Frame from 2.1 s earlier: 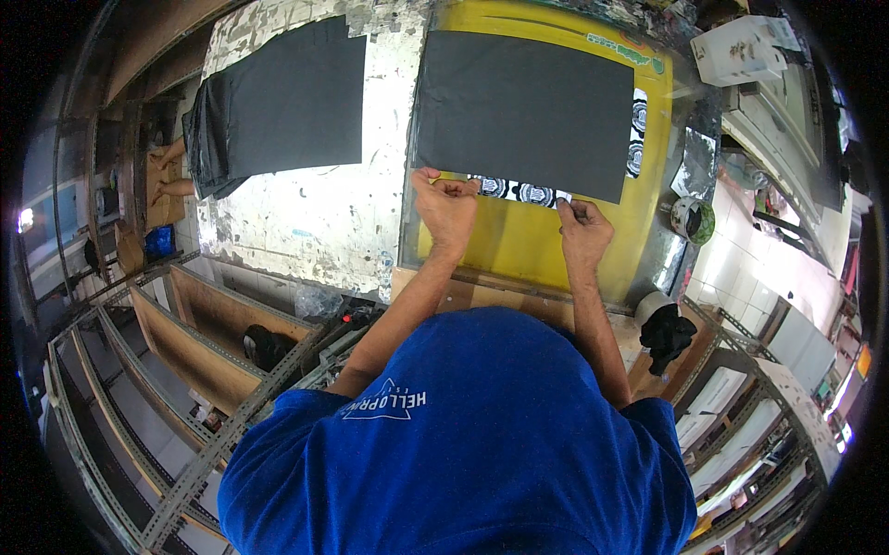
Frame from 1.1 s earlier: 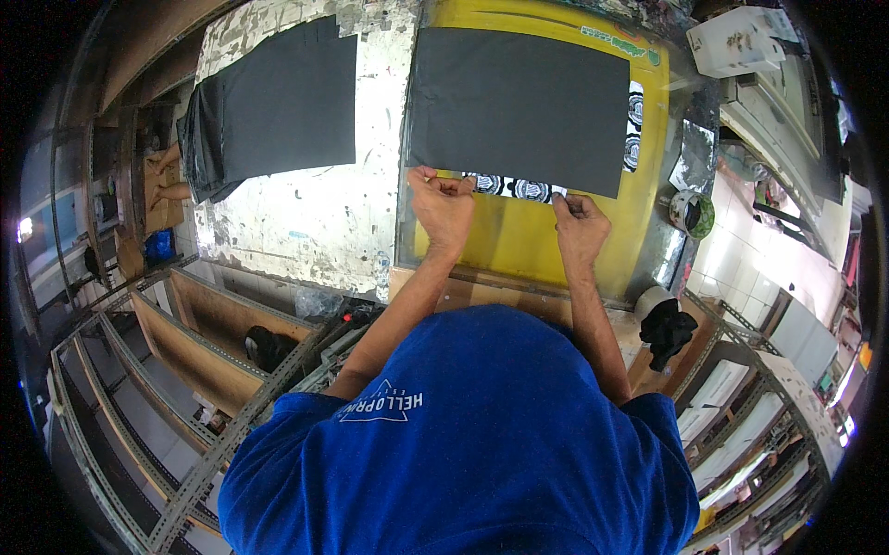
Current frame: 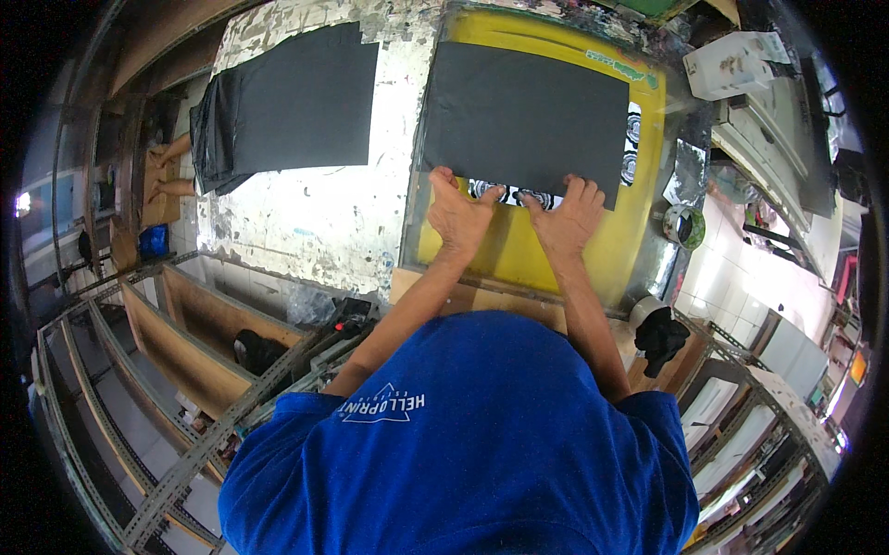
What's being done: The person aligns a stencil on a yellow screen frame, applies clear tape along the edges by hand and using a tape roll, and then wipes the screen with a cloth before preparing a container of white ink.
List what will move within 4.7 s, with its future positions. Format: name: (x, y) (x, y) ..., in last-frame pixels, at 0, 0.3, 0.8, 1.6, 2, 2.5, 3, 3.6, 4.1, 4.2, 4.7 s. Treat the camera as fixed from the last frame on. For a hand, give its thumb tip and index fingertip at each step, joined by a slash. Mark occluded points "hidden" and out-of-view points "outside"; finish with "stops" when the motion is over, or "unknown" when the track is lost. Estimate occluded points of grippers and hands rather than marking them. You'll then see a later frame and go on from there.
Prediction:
left hand: (499, 188)/(449, 173) (499, 189)/(452, 173) (497, 187)/(457, 172) (458, 176)/(438, 154) (509, 218)/(499, 187) (498, 216)/(478, 187) (489, 213)/(467, 188) (488, 215)/(466, 188) (486, 213)/(458, 185) (486, 212)/(457, 184) (469, 184)/(437, 167)
right hand: (530, 198)/(569, 181) (543, 199)/(586, 186) (552, 194)/(598, 185) (557, 192)/(598, 178) (541, 194)/(591, 175) (559, 198)/(605, 188) (559, 214)/(569, 216) (562, 212)/(569, 221) (567, 205)/(578, 209) (568, 204)/(579, 207) (576, 192)/(584, 198)

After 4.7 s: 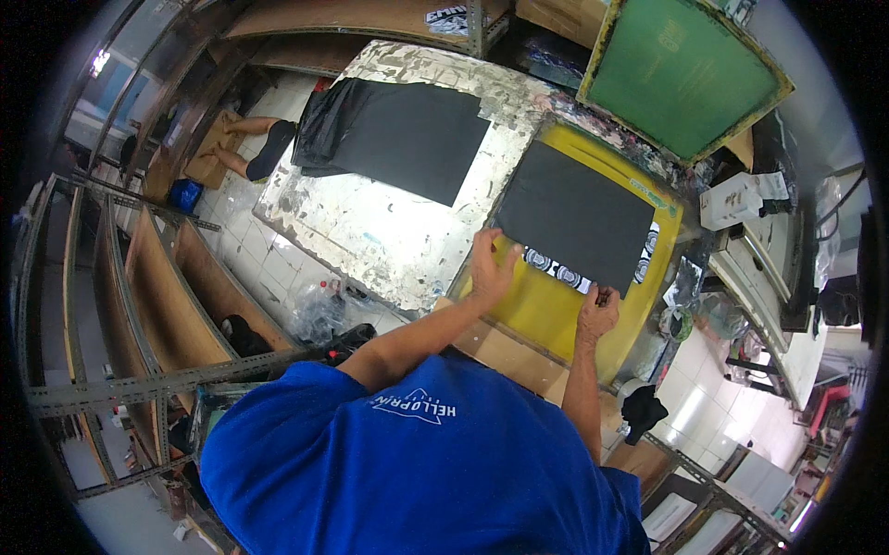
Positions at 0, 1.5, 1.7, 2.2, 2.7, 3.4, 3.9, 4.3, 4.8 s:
black plastic sheet: (574, 218) (456, 166) (405, 167) (408, 176) stops
green screen printing frame: (681, 76) (681, 76) (681, 76) (681, 76) (680, 64) (634, 204) (603, 219) (599, 219) (586, 210)
nearly empty tape roll: (675, 323) (675, 323) (675, 323) (678, 325) (606, 343) (605, 340) (597, 335) (591, 348) (581, 358)
left hand: (520, 251)/(499, 231) (372, 174)/(370, 175) (307, 192)/(303, 192) (397, 130)/(375, 111) outside (537, 194)/(528, 166) (513, 258)/(505, 223) (515, 266)/(501, 223) (501, 258)/(477, 224)
right hand: (594, 284)/(599, 291) (597, 284)/(601, 293) (592, 278)/(598, 286) (661, 329)/(674, 326) (589, 360)/(598, 355) (585, 357)/(594, 352) (581, 351)/(592, 345) (576, 371)/(583, 362) (620, 410)/(652, 400)

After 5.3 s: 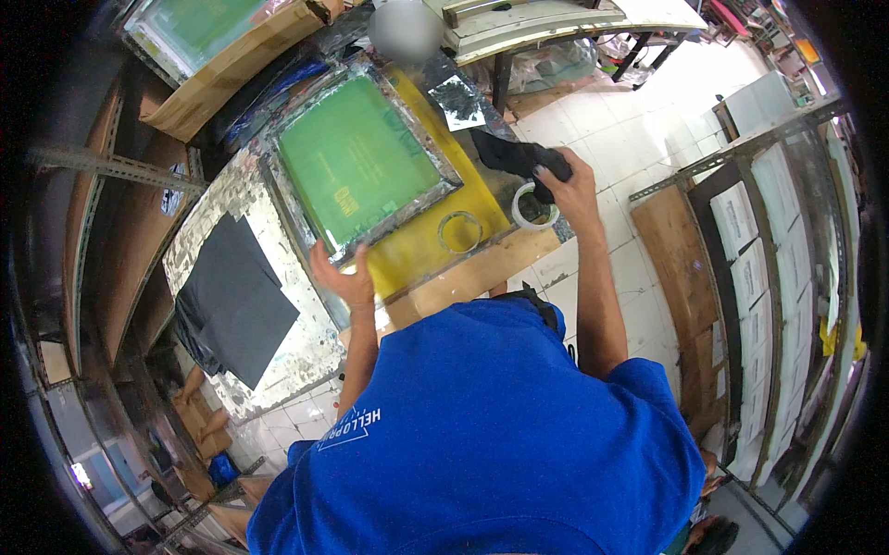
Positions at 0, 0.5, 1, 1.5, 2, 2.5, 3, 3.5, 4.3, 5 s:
thick roll of clear tape: (535, 207) (528, 203) (504, 214) (462, 238) (457, 241) (444, 241) (445, 249) (448, 254) (462, 245) (459, 247)
black cloth rag: (525, 160) (486, 162) stops
left hand: (366, 245)/(321, 241) (458, 277)/(449, 258) (427, 232)/(421, 206) (419, 230)/(432, 226) (425, 234)/(432, 236) (410, 226)/(422, 215) (421, 229)/(429, 221) (426, 237)/(430, 231) (436, 243)/(433, 234) (430, 242)/(426, 236)
right hand: (539, 170)/(542, 156) (513, 205)/(522, 163) (519, 240)/(515, 217) (476, 256)/(471, 235) (469, 258)/(466, 237) (464, 253)/(458, 243) (464, 252)/(458, 245) (466, 257)/(458, 248) (476, 252)/(476, 239) (473, 254)/(474, 240)

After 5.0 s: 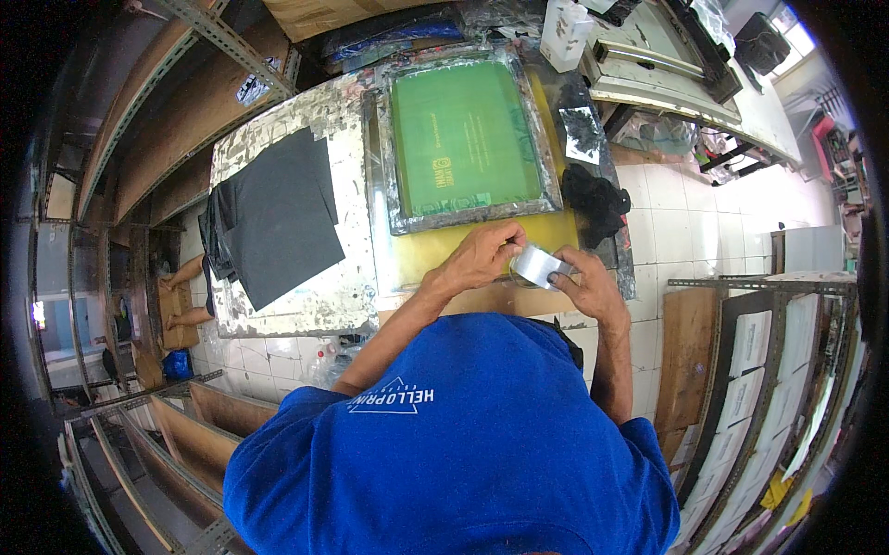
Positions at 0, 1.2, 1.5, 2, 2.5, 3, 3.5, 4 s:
thick roll of clear tape: (540, 266) (547, 266) (548, 269) (585, 270) (612, 315) (628, 446) (630, 261) (615, 279)
strip of clear tape: hidden (503, 241) (484, 237) (494, 251) (433, 335) (342, 483) (279, 427) (268, 330)
left hand: (518, 250)/(516, 243) (480, 230)/(475, 230) (445, 211)/(440, 210) (422, 213)/(418, 213) (216, 249)/(223, 251) (110, 371)/(104, 357) (113, 264)/(121, 262) (176, 114)/(185, 114)
right hand: (552, 279)/(557, 266) (553, 290)/(566, 259) (554, 298)/(567, 264) (572, 268)/(586, 245) (598, 369)/(609, 369) (595, 518)/(590, 535) (619, 258)/(631, 254) (538, 287)/(586, 266)

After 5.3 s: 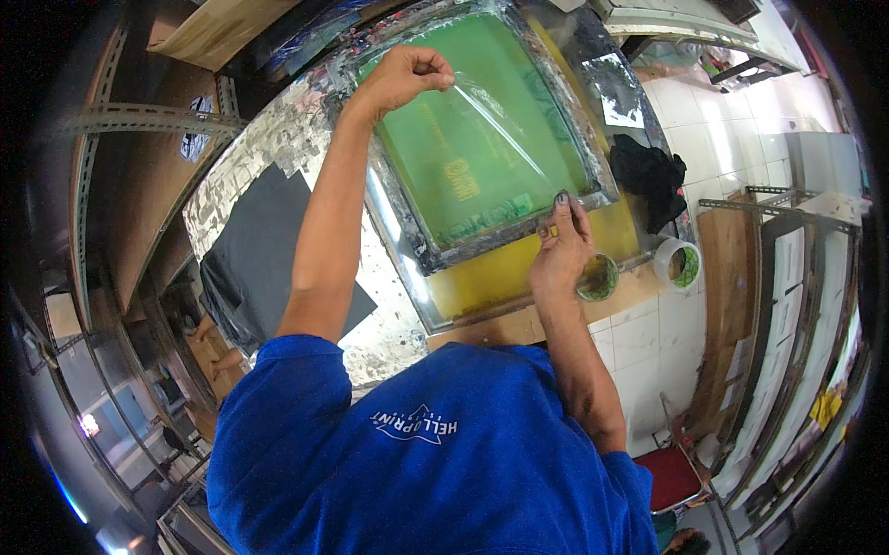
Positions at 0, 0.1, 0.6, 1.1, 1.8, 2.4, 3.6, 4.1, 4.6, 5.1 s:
strip of clear tape: (507, 132) (504, 131) (491, 137) (487, 136) (489, 134) (485, 138) (484, 140) (484, 141) (483, 134) (485, 131)
left hand: (452, 84)/(447, 81) (448, 83)/(443, 80) (450, 80)/(446, 79) (444, 83)/(441, 83) (452, 80)/(447, 78) (451, 89)/(448, 87) (457, 91)/(449, 87) (459, 97)/(422, 62) (501, 168)/(445, 116) (507, 178)/(445, 126)
right hand: (563, 200)/(563, 195) (562, 196)/(565, 191) (520, 204)/(528, 200) (524, 203)/(527, 204) (514, 200)/(517, 195) (512, 199)/(517, 192) (513, 200)/(517, 192) (514, 199)/(517, 191) (510, 194)/(527, 186) (515, 205)/(526, 189)

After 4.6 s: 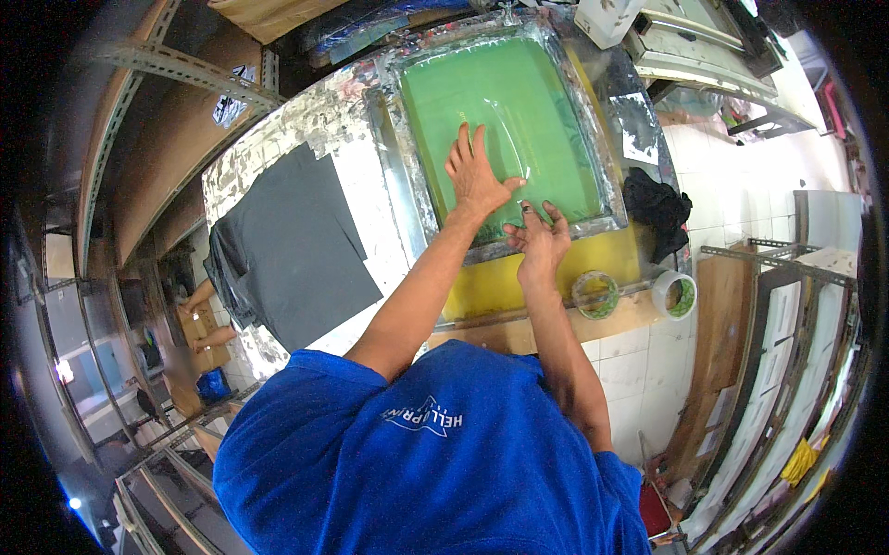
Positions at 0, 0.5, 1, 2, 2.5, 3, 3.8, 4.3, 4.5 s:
thick roll of clear tape: (675, 294) (675, 294) (675, 294) (675, 294) (675, 294) (675, 294) (675, 294) (663, 287) (632, 295)
black cloth rag: (656, 211) (656, 211) (652, 191) (522, 171) (490, 98) (534, 207) (668, 232) (670, 243) (670, 243)
left hand: (521, 183)/(478, 127) (526, 194)/(477, 136) (496, 218)/(446, 188) (490, 255)/(431, 231) (497, 261)/(438, 235) (491, 252)/(433, 230) (546, 287)/(523, 253) (582, 282)/(576, 238) (616, 297)/(618, 261)
right hand: (528, 207)/(544, 204) (531, 217)/(543, 205) (652, 212)/(664, 192) (527, 180)/(524, 172) (500, 96)/(497, 93) (545, 201)/(540, 196) (646, 253)/(654, 233) (655, 314)/(662, 297) (633, 324)/(638, 302)

